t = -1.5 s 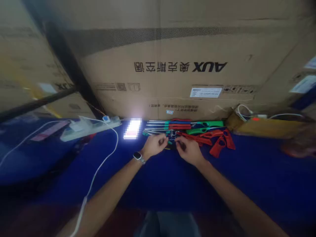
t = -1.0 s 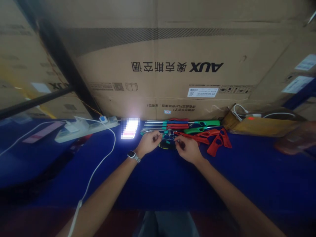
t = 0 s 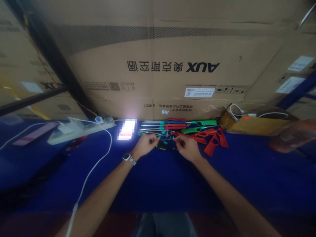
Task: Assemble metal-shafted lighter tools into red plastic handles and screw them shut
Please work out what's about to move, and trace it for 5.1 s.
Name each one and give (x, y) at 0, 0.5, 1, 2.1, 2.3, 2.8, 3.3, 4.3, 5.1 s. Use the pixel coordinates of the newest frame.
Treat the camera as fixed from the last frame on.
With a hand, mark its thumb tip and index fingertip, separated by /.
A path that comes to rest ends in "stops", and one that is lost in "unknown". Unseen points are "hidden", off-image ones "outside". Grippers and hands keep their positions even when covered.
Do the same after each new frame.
red plastic handle shell: hidden hidden (180, 135) (180, 135) (180, 135) (180, 135) (183, 135) (155, 130) (146, 130)
left hand: (159, 138)/(153, 144) (160, 138)/(154, 144) (160, 138)/(154, 145) (159, 138)/(157, 140) (163, 134)/(160, 134) (168, 135)/(165, 135) (170, 135)/(168, 136) (153, 125)/(150, 127) (141, 121)/(140, 124)
right hand: (178, 143)/(174, 141) (177, 142)/(174, 141) (186, 138)/(183, 137) (185, 139)/(182, 139) (185, 138)/(182, 138) (188, 137)/(186, 136) (187, 142)/(186, 134) (177, 139)/(172, 136) (168, 130)/(172, 130)

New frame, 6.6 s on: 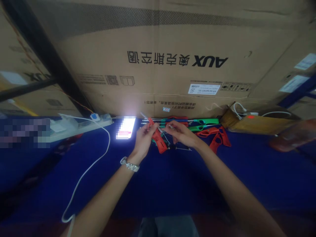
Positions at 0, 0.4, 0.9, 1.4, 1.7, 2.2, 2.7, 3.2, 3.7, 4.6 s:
red plastic handle shell: (157, 137) (158, 137) (160, 139) (159, 138) (159, 137) (156, 138) (157, 142) (159, 143) (156, 144) (156, 146)
metal lighter shaft with wired fuel tank: (150, 121) (151, 119) (157, 121) (156, 119) (153, 119) (164, 118) (165, 115) (171, 114) (174, 114) (175, 114)
left hand: (159, 123)/(159, 124) (160, 124)/(160, 122) (164, 125)/(163, 128) (165, 125)/(163, 125) (161, 123)/(161, 123) (160, 124)/(159, 122) (163, 127)/(163, 126) (165, 129)/(167, 126) (165, 130)/(168, 128) (162, 129)/(163, 128)
right hand: (163, 130)/(167, 131) (168, 127)/(171, 134) (165, 126)/(168, 134) (158, 135)/(162, 134) (158, 132)/(161, 134) (164, 124)/(164, 123) (164, 124)/(164, 126) (162, 124)/(165, 127) (163, 123)/(169, 125) (165, 124)/(167, 125)

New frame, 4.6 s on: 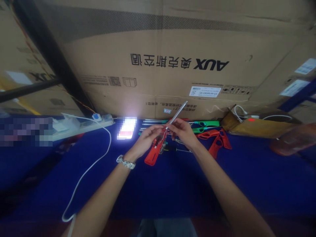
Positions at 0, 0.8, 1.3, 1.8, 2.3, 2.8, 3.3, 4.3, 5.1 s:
red plastic handle shell: (157, 147) (159, 143) (161, 146) (161, 146) (162, 144) (163, 143) (164, 143) (162, 140) (160, 138)
metal lighter shaft with wired fuel tank: (176, 116) (176, 119) (175, 116) (166, 115) (172, 114) (174, 113) (174, 114) (178, 111) (178, 110)
left hand: (163, 130)/(164, 129) (159, 145)/(161, 138) (159, 149)/(161, 146) (160, 147)/(162, 145) (161, 141)/(159, 138) (163, 142)/(162, 138) (163, 144)/(163, 140) (164, 133)/(165, 134) (156, 124)/(160, 135)
right hand: (166, 126)/(168, 126) (169, 126)/(171, 126) (168, 126)/(168, 125) (162, 125)/(161, 123) (167, 124)/(166, 122) (168, 123)/(167, 121) (168, 123)/(168, 121) (172, 120)/(170, 118) (170, 118)/(169, 117)

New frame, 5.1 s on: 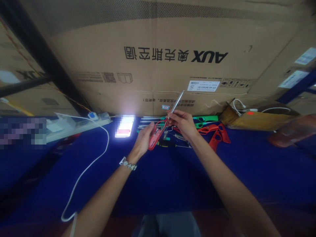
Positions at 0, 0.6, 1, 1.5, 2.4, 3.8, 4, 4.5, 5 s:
red plastic handle shell: (159, 134) (156, 129) (160, 125) (158, 132) (156, 137) (156, 128) (156, 128) (157, 128) (161, 127)
metal lighter shaft with wired fuel tank: (176, 105) (180, 102) (187, 102) (182, 107) (175, 111) (173, 105) (174, 104) (180, 102) (181, 102)
small green plastic trigger piece: hidden hidden hidden hidden hidden (147, 123) (148, 123) (147, 124) (154, 130)
left hand: (154, 121)/(159, 132) (140, 117)/(164, 131) (143, 119)/(163, 128) (138, 132)/(142, 130) (149, 140)/(152, 138) (165, 133)/(156, 127) (166, 134)/(154, 126) (162, 133)/(154, 127) (161, 132)/(162, 127)
right hand: (168, 114)/(167, 113) (172, 108)/(172, 106) (177, 108)/(177, 107) (172, 115)/(172, 114) (166, 120)/(166, 118) (164, 114)/(165, 112) (164, 114)/(164, 112) (170, 112)/(169, 109) (170, 111)/(170, 109)

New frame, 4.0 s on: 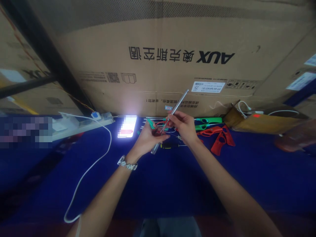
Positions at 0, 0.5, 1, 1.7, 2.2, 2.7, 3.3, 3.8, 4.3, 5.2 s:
red plastic handle shell: (159, 129) (160, 129) (165, 129) (159, 134) (158, 137) (157, 140) (157, 140) (157, 141) (158, 141) (158, 143)
metal lighter shaft with wired fuel tank: (178, 105) (184, 103) (185, 103) (182, 107) (179, 108) (178, 109) (175, 109) (175, 110) stops
small green plastic trigger piece: (151, 124) (150, 125) (157, 131) (153, 126) (159, 126) (163, 129) (162, 132) (161, 133) (161, 133) (162, 136)
left hand: (169, 136)/(157, 127) (165, 135)/(157, 128) (164, 134)/(165, 128) (160, 126)/(160, 120) (163, 128)/(160, 124) (162, 132)/(163, 130) (162, 133)/(162, 133) (162, 135)/(161, 134) (162, 137)/(156, 127) (160, 137)/(162, 136)
right hand: (168, 115)/(168, 113) (174, 113)/(173, 110) (174, 113)/(174, 110) (172, 116)/(172, 113) (170, 118)/(170, 116) (168, 119)/(169, 118) (166, 121)/(166, 119) stops

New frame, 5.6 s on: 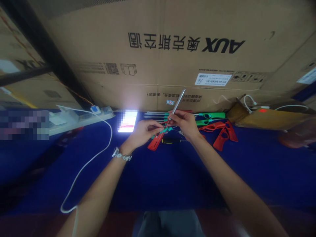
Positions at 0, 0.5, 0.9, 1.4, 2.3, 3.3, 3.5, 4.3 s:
red plastic handle shell: (159, 136) (162, 135) (162, 136) (162, 136) (161, 134) (163, 132) (162, 132) (162, 128)
metal lighter shaft with wired fuel tank: (177, 104) (178, 102) (178, 102) (178, 104) (182, 102) stops
small green plastic trigger piece: (164, 130) (165, 129) (165, 129) (167, 129) (167, 126) stops
left hand: (163, 130)/(164, 129) (165, 128)/(165, 127) (165, 127)/(164, 127) (166, 130)/(164, 132) (166, 129)/(162, 129) (168, 127)/(161, 126) (168, 127)/(166, 123) (165, 126)/(161, 126)

